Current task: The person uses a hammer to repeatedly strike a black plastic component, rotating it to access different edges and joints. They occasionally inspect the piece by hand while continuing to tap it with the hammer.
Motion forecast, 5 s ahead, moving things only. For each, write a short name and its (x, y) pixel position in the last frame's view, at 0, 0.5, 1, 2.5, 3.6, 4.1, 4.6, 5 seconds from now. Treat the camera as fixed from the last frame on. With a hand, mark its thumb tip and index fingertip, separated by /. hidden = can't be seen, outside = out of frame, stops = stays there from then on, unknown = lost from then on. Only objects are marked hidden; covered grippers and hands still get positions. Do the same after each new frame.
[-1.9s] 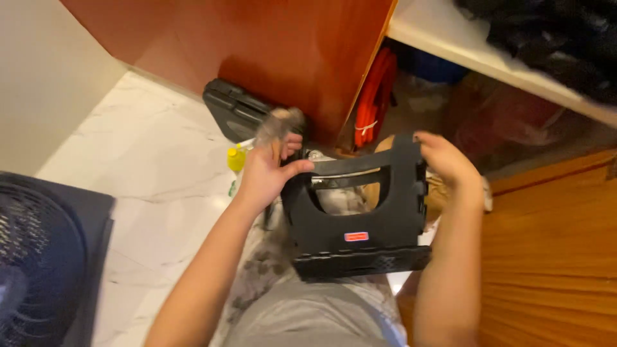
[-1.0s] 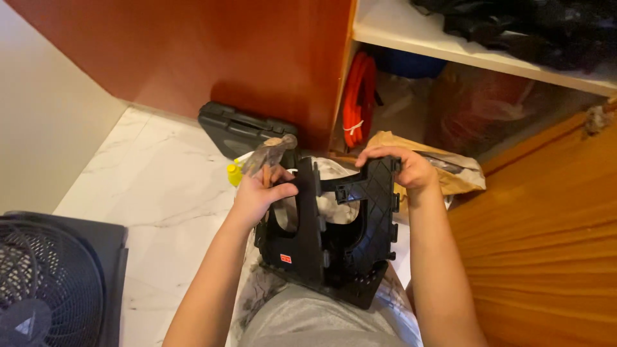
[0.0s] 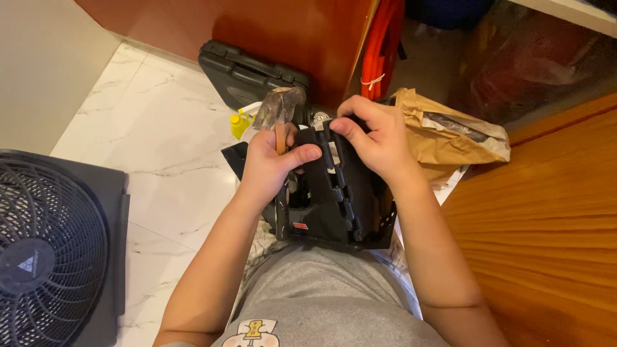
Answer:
black plastic folding step stool: (328, 193) (326, 192) (326, 199) (335, 190) (323, 160) (335, 157) (342, 152) (331, 154)
claw hammer with wooden handle: (281, 143) (280, 143) (288, 150) (326, 124) (291, 135) (318, 119) (314, 119) (303, 147)
left hand: (316, 151)/(284, 151) (318, 151)/(284, 150) (325, 159)/(295, 144) (347, 149)/(323, 131) (334, 173)/(292, 133) (356, 168)/(321, 133) (355, 158)/(317, 127) (337, 165)/(305, 139)
right hand: (332, 121)/(343, 119) (323, 122)/(334, 117) (316, 179)/(339, 137) (347, 155)/(364, 130) (326, 186)/(349, 160) (350, 175)/(370, 155) (348, 164)/(379, 156) (336, 174)/(362, 162)

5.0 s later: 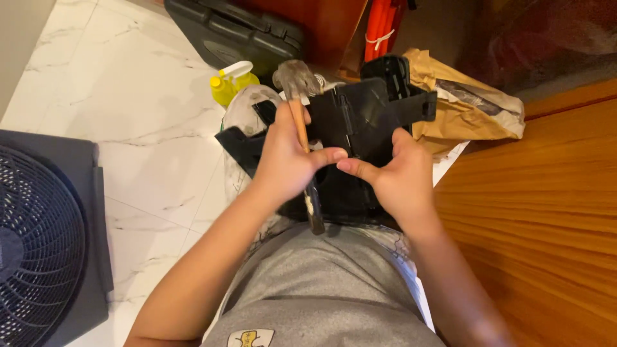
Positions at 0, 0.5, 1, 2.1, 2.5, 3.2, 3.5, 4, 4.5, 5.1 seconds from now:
black plastic folding step stool: (335, 140) (340, 142) (359, 144) (356, 169) (364, 167) (358, 147) (351, 143) (339, 130) (354, 152) (348, 128)
claw hammer with wooden handle: (302, 130) (309, 129) (341, 102) (334, 106) (365, 87) (279, 115) (295, 156) (323, 160) (355, 145) (313, 136)
left hand: (342, 153)/(304, 120) (353, 159)/(310, 122) (372, 160)/(345, 112) (372, 145)/(331, 107) (389, 149)/(366, 96) (316, 117)/(294, 106) (304, 153)/(299, 157) (358, 181)/(322, 156) (374, 175)/(354, 146) (362, 151)/(324, 120)
right hand: (341, 164)/(372, 148) (350, 175)/(389, 152) (366, 166)/(403, 159) (358, 158)/(380, 131) (384, 144)/(409, 141) (373, 163)/(385, 127) (359, 150)/(379, 131) (361, 167)/(395, 148) (368, 188)/(419, 163) (392, 180)/(415, 176)

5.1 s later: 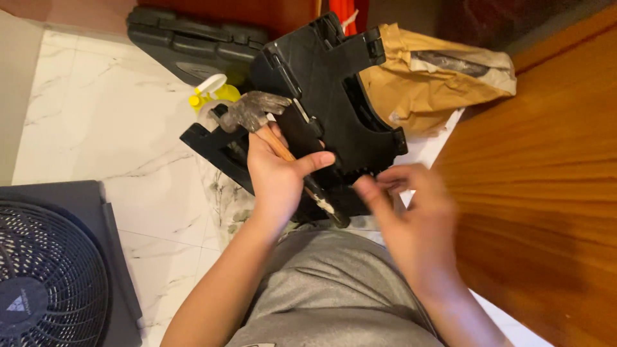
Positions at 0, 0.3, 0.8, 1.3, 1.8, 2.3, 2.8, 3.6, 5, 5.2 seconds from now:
black plastic folding step stool: (313, 130) (310, 113) (296, 133) (307, 137) (302, 138) (311, 140) (312, 144) (305, 155) (323, 157) (339, 154)
claw hammer with wooden handle: (278, 147) (284, 155) (262, 186) (256, 195) (257, 198) (267, 175) (290, 150) (286, 167) (246, 187) (249, 184)
left hand: (333, 151)/(286, 128) (338, 144)/(292, 143) (294, 176)/(259, 152) (296, 189)/(254, 177) (302, 185)/(264, 167) (318, 171)/(271, 155) (343, 163)/(295, 127) (340, 183)/(294, 143) (289, 196)/(247, 174) (291, 194)/(250, 167)
right hand: (364, 179)/(390, 169) (343, 162)/(367, 158) (374, 185)/(387, 109) (433, 126)/(360, 80) (431, 53)/(350, 87) (368, 146)/(361, 50) (343, 152)/(360, 107) (326, 133)/(339, 133) (396, 121)/(366, 139) (458, 107)/(438, 142)

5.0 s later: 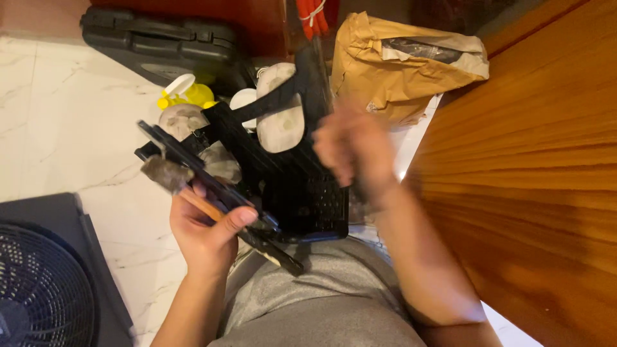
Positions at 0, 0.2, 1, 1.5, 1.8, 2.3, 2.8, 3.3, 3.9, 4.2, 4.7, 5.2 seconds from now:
black plastic folding step stool: (284, 169) (302, 164) (295, 161) (304, 150) (300, 152) (309, 151) (297, 146) (284, 150) (295, 144) (289, 144) (278, 142) (286, 162)
claw hammer with wooden handle: (207, 207) (211, 203) (225, 199) (227, 203) (230, 200) (230, 202) (188, 272) (56, 181) (219, 198) (216, 198) (223, 147) (233, 171)
left hand: (253, 212)/(208, 192) (255, 209)/(212, 184) (272, 202)/(225, 172) (279, 208)/(236, 172) (282, 206)/(241, 172) (282, 206)/(238, 175) (230, 263)/(212, 258) (68, 208)/(77, 194) (226, 186)/(210, 149) (217, 185)/(213, 158) (216, 168)/(206, 146) (225, 164)/(215, 148)
right hand: (353, 127)/(329, 146) (420, 106)/(403, 143) (390, 133)/(348, 136) (353, 151)/(351, 134) (369, 148)/(365, 122) (348, 159)/(356, 140) (357, 106)/(359, 75) (351, 81)/(325, 109) (320, 126)/(309, 115) (307, 137)/(303, 107) (303, 142)/(300, 116) (306, 140)/(307, 117)

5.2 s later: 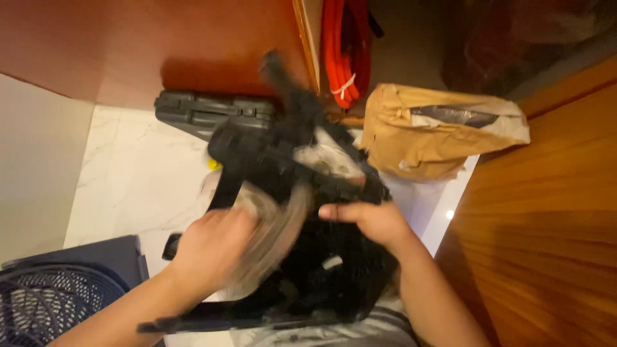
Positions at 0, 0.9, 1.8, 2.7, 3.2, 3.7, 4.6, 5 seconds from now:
black plastic folding step stool: (308, 227) (303, 222) (300, 236) (294, 239) (287, 245) (285, 245) (283, 242) (284, 240)
claw hammer with wooden handle: (260, 241) (94, 259) (194, 205) (165, 261) (173, 270) (191, 240) (191, 211) (192, 214)
left hand: (254, 234)/(246, 222) (31, 239)/(48, 265) (230, 220)/(207, 222) (222, 297)/(194, 283) (231, 297)/(204, 283) (235, 252)/(223, 230) (230, 213)/(218, 206) (231, 213)/(220, 204)
right hand: (327, 208)/(329, 183) (362, 219)/(356, 170) (338, 323)/(350, 222) (319, 225)/(329, 224) (296, 243)/(316, 230) (302, 235)/(312, 223) (303, 223)/(319, 190) (303, 222)/(322, 190)

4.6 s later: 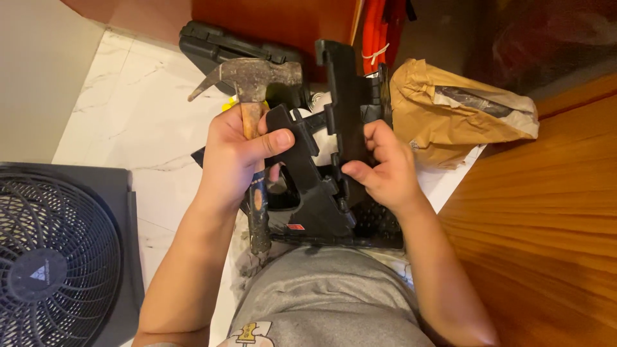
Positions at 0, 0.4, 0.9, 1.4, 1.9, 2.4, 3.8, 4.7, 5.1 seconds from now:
black plastic folding step stool: (323, 178) (324, 178) (318, 173) (316, 177) (320, 178) (321, 176) (308, 164) (310, 170) (313, 172)
claw hammer with wooden handle: (253, 125) (251, 129) (256, 131) (248, 136) (237, 145) (249, 137) (235, 136) (250, 153) (252, 150)
left hand: (289, 134)/(275, 128) (289, 135)/(276, 127) (301, 138)/(269, 137) (295, 146)/(264, 144) (287, 154)/(256, 151) (293, 150)/(267, 143) (283, 136)/(244, 156) (322, 196)/(269, 155) (322, 194)/(265, 149)
right hand: (342, 167)/(359, 144) (343, 166)/(362, 144) (344, 181)/(348, 153) (339, 173)/(353, 164) (351, 182)/(373, 172) (348, 172)/(350, 163) (325, 160)/(343, 170) (331, 252)/(343, 197) (330, 235)/(335, 174)

